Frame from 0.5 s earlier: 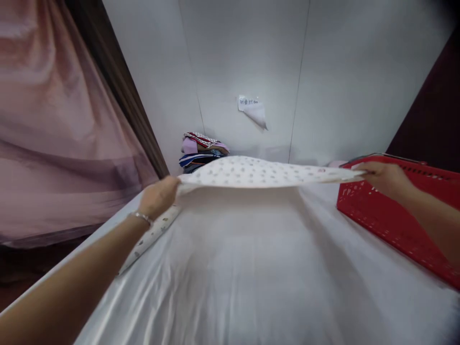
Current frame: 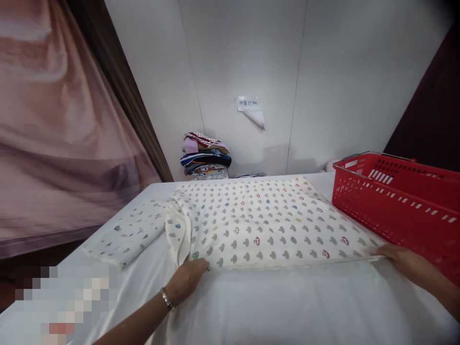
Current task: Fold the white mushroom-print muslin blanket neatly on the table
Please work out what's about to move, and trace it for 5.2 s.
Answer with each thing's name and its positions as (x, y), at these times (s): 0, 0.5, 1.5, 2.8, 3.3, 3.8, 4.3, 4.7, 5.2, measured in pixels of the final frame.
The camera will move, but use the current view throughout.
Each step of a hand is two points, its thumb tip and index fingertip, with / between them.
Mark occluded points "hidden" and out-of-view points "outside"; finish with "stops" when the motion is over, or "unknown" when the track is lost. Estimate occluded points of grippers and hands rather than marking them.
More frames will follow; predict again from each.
white mushroom-print muslin blanket: (262, 220) (263, 231) (252, 233) (253, 227) (256, 228) (258, 228) (245, 230) (235, 233) (223, 239)
left hand: (201, 271)/(209, 270) (208, 295)/(212, 295) (186, 288)/(190, 286) (185, 241)/(187, 242) (190, 240)/(192, 242) (198, 237)/(194, 242) (122, 266)/(125, 271) (112, 290)/(115, 296) (116, 294)/(117, 286)
right hand: (386, 259)/(372, 258) (375, 271)/(364, 264) (216, 304)/(211, 302) (215, 306)/(209, 307) (215, 305)/(209, 306) (215, 306)/(209, 307) (212, 308)/(206, 308) (214, 314)/(207, 316) (180, 312)/(173, 311)

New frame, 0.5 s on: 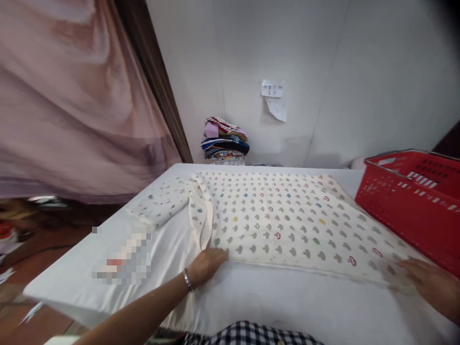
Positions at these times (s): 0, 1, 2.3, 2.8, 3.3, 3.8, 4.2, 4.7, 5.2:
white mushroom-print muslin blanket: (277, 217) (267, 215) (268, 211) (271, 212) (272, 213) (261, 212) (251, 213) (239, 217) (235, 215)
left hand: (224, 260)/(227, 261) (205, 252)/(208, 250) (205, 214)/(206, 215) (209, 214)/(211, 216) (216, 213)/(212, 217) (156, 225)/(158, 229) (149, 241)/(151, 246) (152, 245)/(152, 240) (156, 241)/(152, 241)
right hand: (391, 272)/(380, 263) (230, 268)/(225, 266) (229, 270)/(223, 269) (229, 269)/(223, 269) (229, 269)/(224, 270) (227, 271)/(221, 270) (227, 275)/(221, 276) (200, 268)/(194, 267) (182, 273)/(182, 266)

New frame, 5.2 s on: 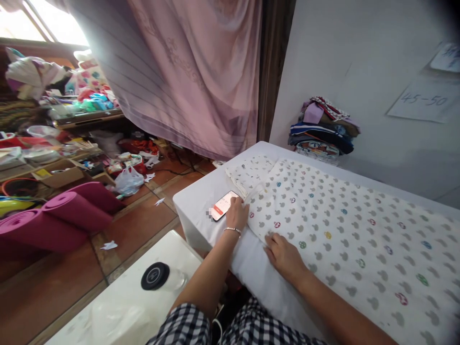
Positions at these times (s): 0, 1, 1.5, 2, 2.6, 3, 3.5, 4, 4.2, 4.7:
white mushroom-print muslin blanket: (345, 228) (350, 230) (360, 233) (364, 237) (368, 240) (370, 242) (370, 242) (369, 242) (370, 241) (366, 240)
left hand: (247, 205)/(244, 204) (244, 200)/(242, 201) (246, 194)/(245, 193) (247, 204)/(240, 201) (270, 240)/(270, 243) (277, 237)/(277, 240) (271, 242)/(269, 241) (272, 245)/(269, 243) (272, 244)/(270, 244) (268, 233)/(265, 232)
right hand: (267, 248)/(265, 240) (270, 249)/(265, 241) (305, 267)/(295, 261) (294, 259)/(289, 257) (287, 245)/(282, 245) (287, 242)/(283, 242) (282, 251)/(278, 251) (280, 254)/(275, 252) (277, 258)/(274, 252) (283, 255)/(274, 249)

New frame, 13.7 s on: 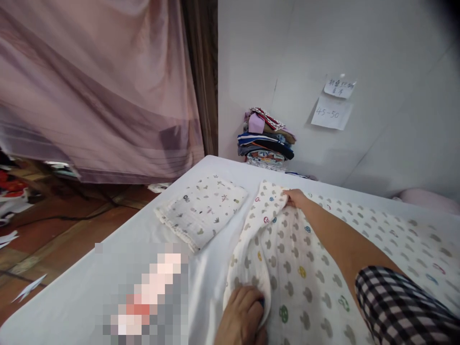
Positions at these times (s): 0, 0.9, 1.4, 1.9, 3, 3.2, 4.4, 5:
white mushroom-print muslin blanket: (331, 264) (268, 255) (271, 255) (278, 260) (279, 270) (286, 278) (292, 267) (338, 289)
left hand: (262, 320)/(264, 320) (169, 309)/(174, 314) (169, 307)/(171, 314) (171, 305)/(169, 315) (168, 307)/(167, 319) (167, 308)/(167, 317) (161, 307)/(161, 322) (160, 302)/(160, 316)

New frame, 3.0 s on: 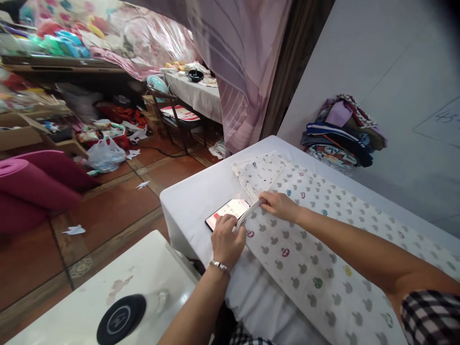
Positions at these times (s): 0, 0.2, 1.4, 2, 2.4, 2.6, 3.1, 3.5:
white mushroom-print muslin blanket: (338, 247) (343, 256) (356, 250) (400, 293) (423, 312) (424, 312) (416, 308) (452, 335)
left hand: (239, 226)/(239, 232) (239, 226)/(239, 231) (235, 223)/(236, 232) (235, 221)/(234, 229) (236, 218)/(233, 224) (237, 220)/(233, 224) (243, 225)/(236, 228) (256, 235)/(247, 221)
right hand: (263, 205)/(259, 202) (260, 207)/(256, 205) (249, 224)/(240, 211) (303, 339)/(293, 299) outside outside outside outside

